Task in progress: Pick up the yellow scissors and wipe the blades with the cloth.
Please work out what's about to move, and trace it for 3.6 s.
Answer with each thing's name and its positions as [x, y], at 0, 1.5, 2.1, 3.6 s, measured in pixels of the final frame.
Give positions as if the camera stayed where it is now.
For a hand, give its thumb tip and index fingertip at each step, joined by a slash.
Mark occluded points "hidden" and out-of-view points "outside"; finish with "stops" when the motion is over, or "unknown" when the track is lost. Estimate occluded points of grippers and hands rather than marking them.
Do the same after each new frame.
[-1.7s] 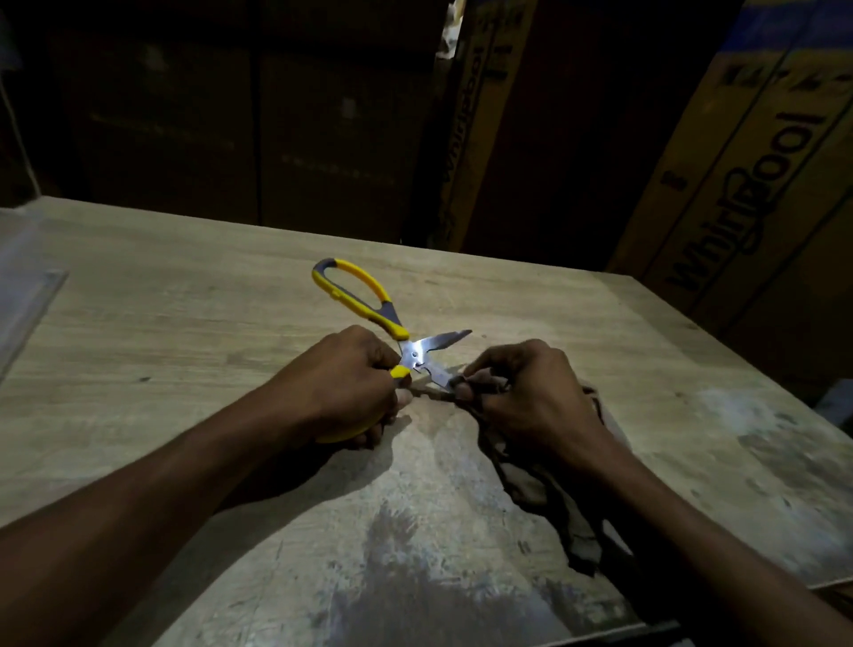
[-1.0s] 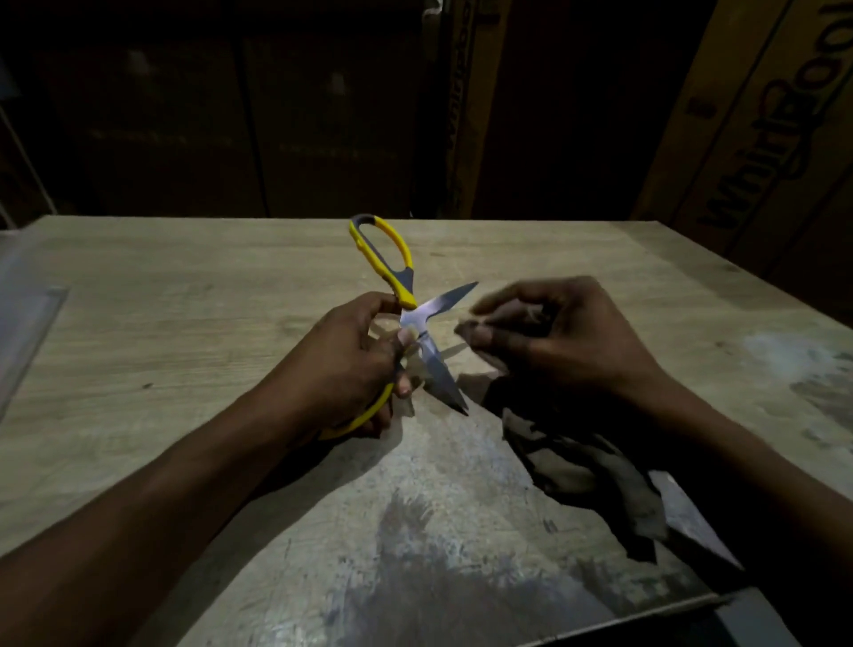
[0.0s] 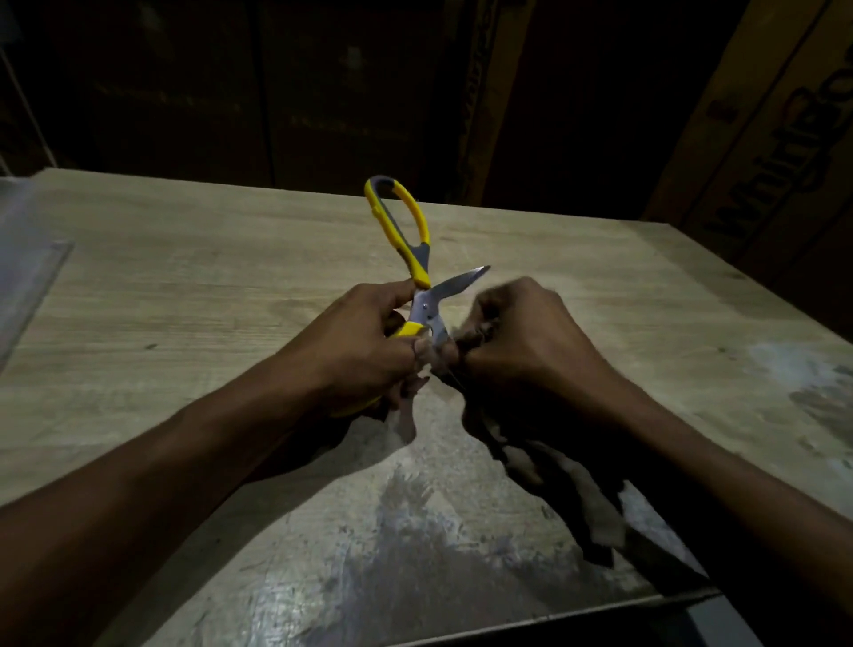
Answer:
yellow-handled scissors: [425, 307] [427, 256] [451, 262] [458, 325]
grey-brown cloth: [546, 460] [567, 390] [570, 391] [563, 432]
left hand: [433, 323]/[452, 300] [441, 286]/[446, 238] [446, 316]/[485, 251] [440, 356]/[475, 332]
right hand: [443, 346]/[470, 360] [651, 326]/[654, 370] [569, 231]/[569, 252] [577, 398]/[485, 394]

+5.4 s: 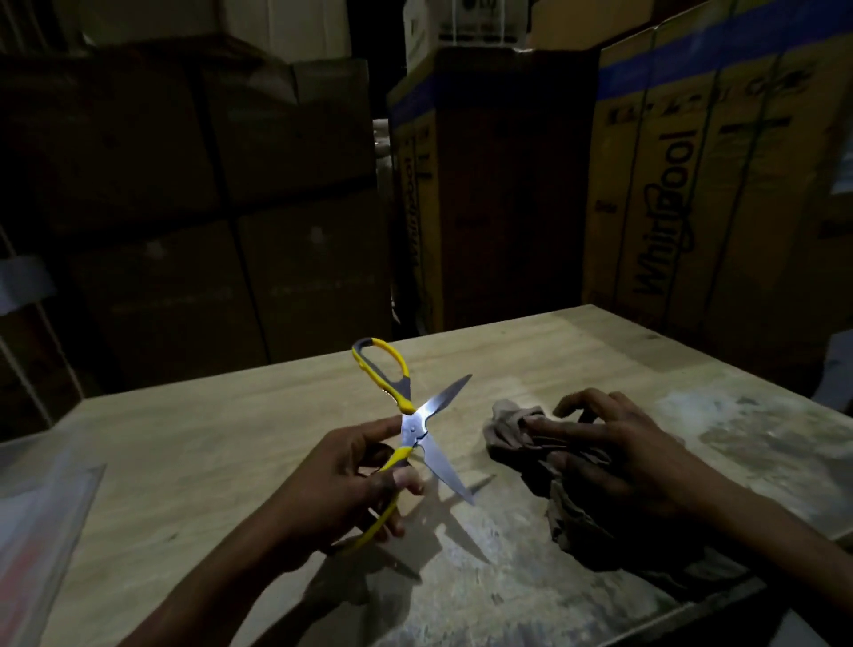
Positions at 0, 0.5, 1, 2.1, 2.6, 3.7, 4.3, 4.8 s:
yellow-handled scissors: [413, 428] [410, 487] [408, 546] [439, 487] [455, 420] [411, 415] [347, 436] [343, 451]
grey-brown cloth: [573, 487] [577, 488] [577, 488] [577, 488] [577, 488] [575, 459] [528, 484] [484, 476]

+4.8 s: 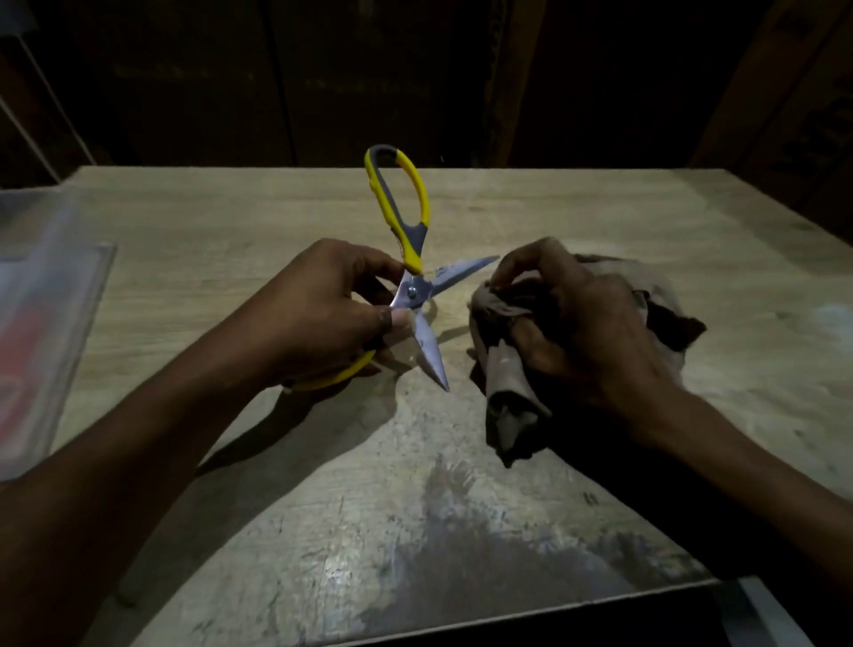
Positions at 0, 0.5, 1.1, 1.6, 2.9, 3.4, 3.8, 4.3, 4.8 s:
yellow-handled scissors: [413, 291] [408, 287] [413, 296] [413, 296] [472, 318] [453, 309] [446, 309] [438, 313] [437, 304]
grey-brown cloth: [546, 347] [582, 327] [597, 333] [607, 330] [609, 322] [617, 350] [615, 350] [666, 339] [627, 353]
left hand: [407, 309]/[426, 276] [410, 308]/[415, 280] [415, 321]/[419, 295] [413, 320]/[418, 294] [471, 331]/[485, 319] [447, 325]/[465, 301] [454, 336]/[461, 302] [437, 335]/[448, 303] [442, 330]/[440, 298]
right hand: [510, 314]/[500, 276] [432, 310]/[427, 270] [467, 357]/[460, 273] [481, 355]/[479, 262] [696, 327]/[710, 371] [593, 290]/[618, 267] [472, 357]/[462, 299] [540, 364]/[523, 271] [475, 395]/[463, 284]

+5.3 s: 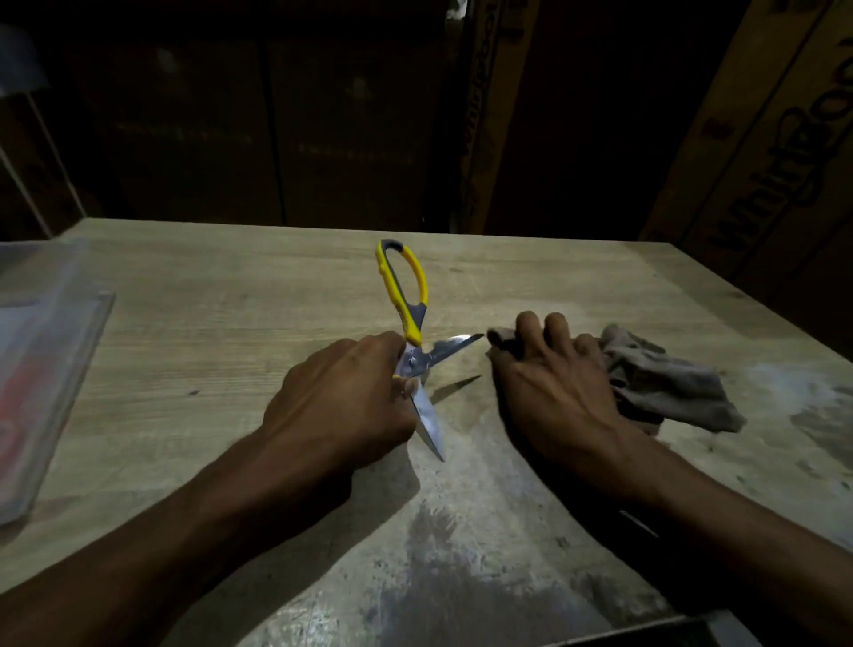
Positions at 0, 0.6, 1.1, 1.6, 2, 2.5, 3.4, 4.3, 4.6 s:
yellow-handled scissors: [413, 362] [451, 377] [474, 394] [472, 390] [465, 386] [443, 378] [458, 394] [444, 381] [459, 382]
grey-brown cloth: [626, 376] [665, 386] [688, 400] [669, 400] [665, 382] [621, 389] [657, 400] [624, 402] [648, 415]
left hand: [411, 375]/[416, 347] [442, 394]/[461, 372] [466, 408]/[483, 389] [468, 408]/[482, 384] [467, 407]/[476, 380] [447, 401]/[455, 380] [465, 405]/[467, 386] [455, 402]/[459, 384] [470, 408]/[481, 377]
right hand: [503, 379]/[496, 330] [660, 312]/[673, 307] [800, 383]/[812, 391] [691, 546]/[715, 538] [603, 376]/[610, 338] [494, 417]/[483, 351] [532, 411]/[529, 337] [503, 438]/[487, 357] [495, 443]/[479, 365]

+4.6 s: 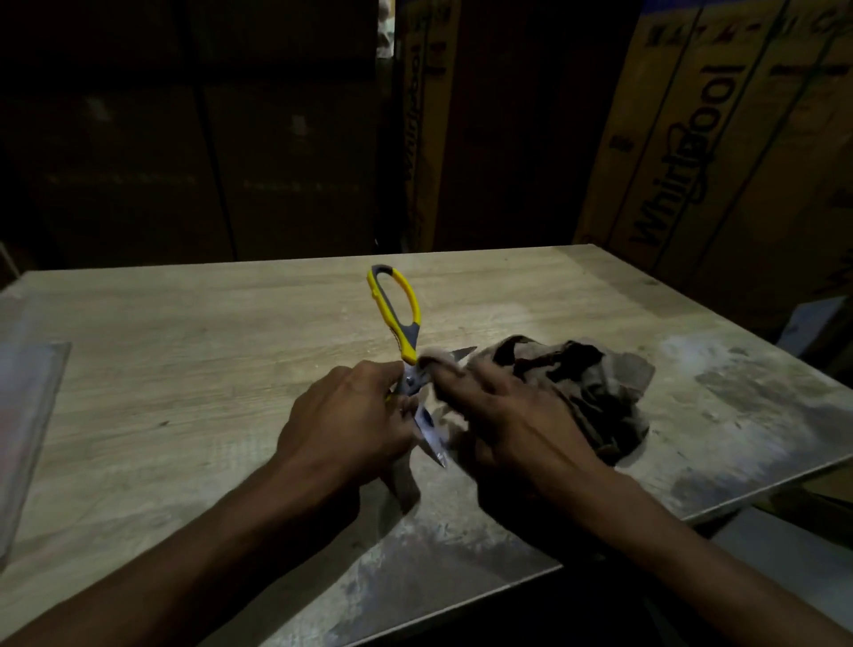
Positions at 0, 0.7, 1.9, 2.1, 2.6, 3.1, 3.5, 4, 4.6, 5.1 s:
yellow-handled scissors: [411, 379] [414, 381] [416, 363] [426, 373] [480, 332] [435, 319] [382, 354] [380, 353] [368, 359] [362, 348]
grey-brown cloth: [566, 384] [559, 395] [546, 359] [566, 362] [578, 362] [571, 328] [571, 405] [531, 421] [514, 444] [556, 417]
left hand: [422, 399]/[430, 373] [426, 405]/[430, 393] [408, 364]/[420, 408] [421, 377]/[428, 392] [488, 345]/[482, 337] [440, 349]/[446, 309] [374, 375]/[389, 344] [366, 397]/[392, 344] [367, 400]/[386, 366] [356, 390]/[375, 356]
right hand: [448, 428]/[426, 362] [445, 441]/[419, 375] [561, 310]/[549, 300] [653, 353]/[643, 341] [647, 403]/[653, 379] [567, 381]/[604, 324] [470, 374]/[459, 341] [401, 381]/[396, 363] [401, 452]/[378, 382] [432, 401]/[424, 391]

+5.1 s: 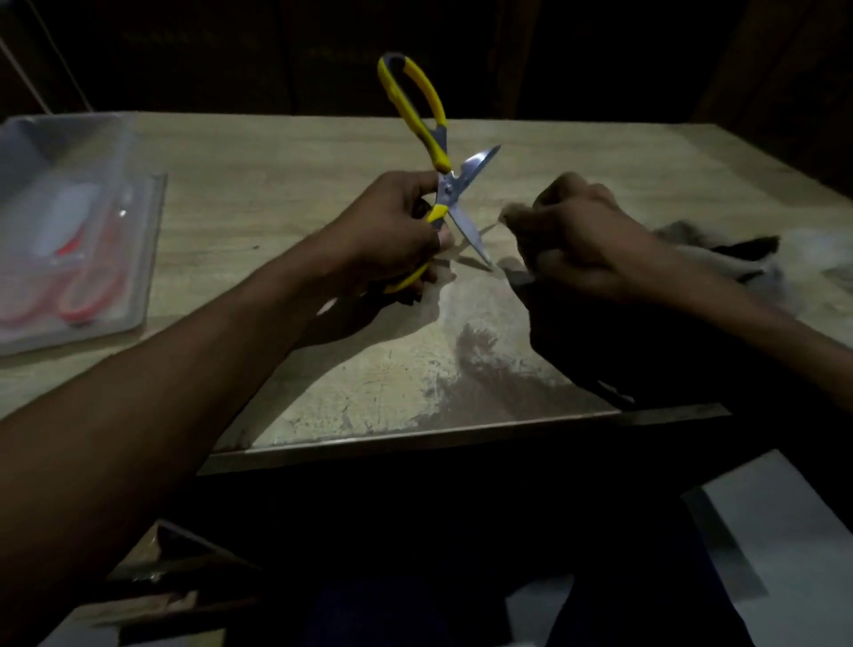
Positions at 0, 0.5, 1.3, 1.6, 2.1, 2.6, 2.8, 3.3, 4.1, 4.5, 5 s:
yellow-handled scissors: [448, 189] [448, 193] [445, 190] [442, 188] [439, 191] [430, 173] [451, 174] [521, 163] [483, 197] [482, 213] [500, 197]
grey-brown cloth: [666, 260] [524, 256] [541, 271] [509, 246] [559, 270] [631, 207] [631, 207] [623, 218] [627, 229] [620, 242] [644, 259]
left hand: [438, 233]/[459, 202] [440, 231]/[461, 200] [425, 232]/[455, 182] [434, 232]/[462, 192] [435, 232]/[461, 207] [432, 218]/[447, 189] [456, 218]/[469, 189] [520, 216]/[534, 179] [481, 236]/[500, 207] [482, 249]/[508, 245] [500, 237]/[531, 204]
right hand: [515, 253]/[507, 246] [450, 216]/[471, 227] [472, 255]/[501, 254] [448, 210]/[469, 215] [482, 259]/[513, 255] [599, 69]/[615, 47] [696, 133]/[691, 142] [703, 227]/[707, 287] [510, 248]/[495, 209] [498, 290]/[484, 221] [529, 290]/[520, 254]

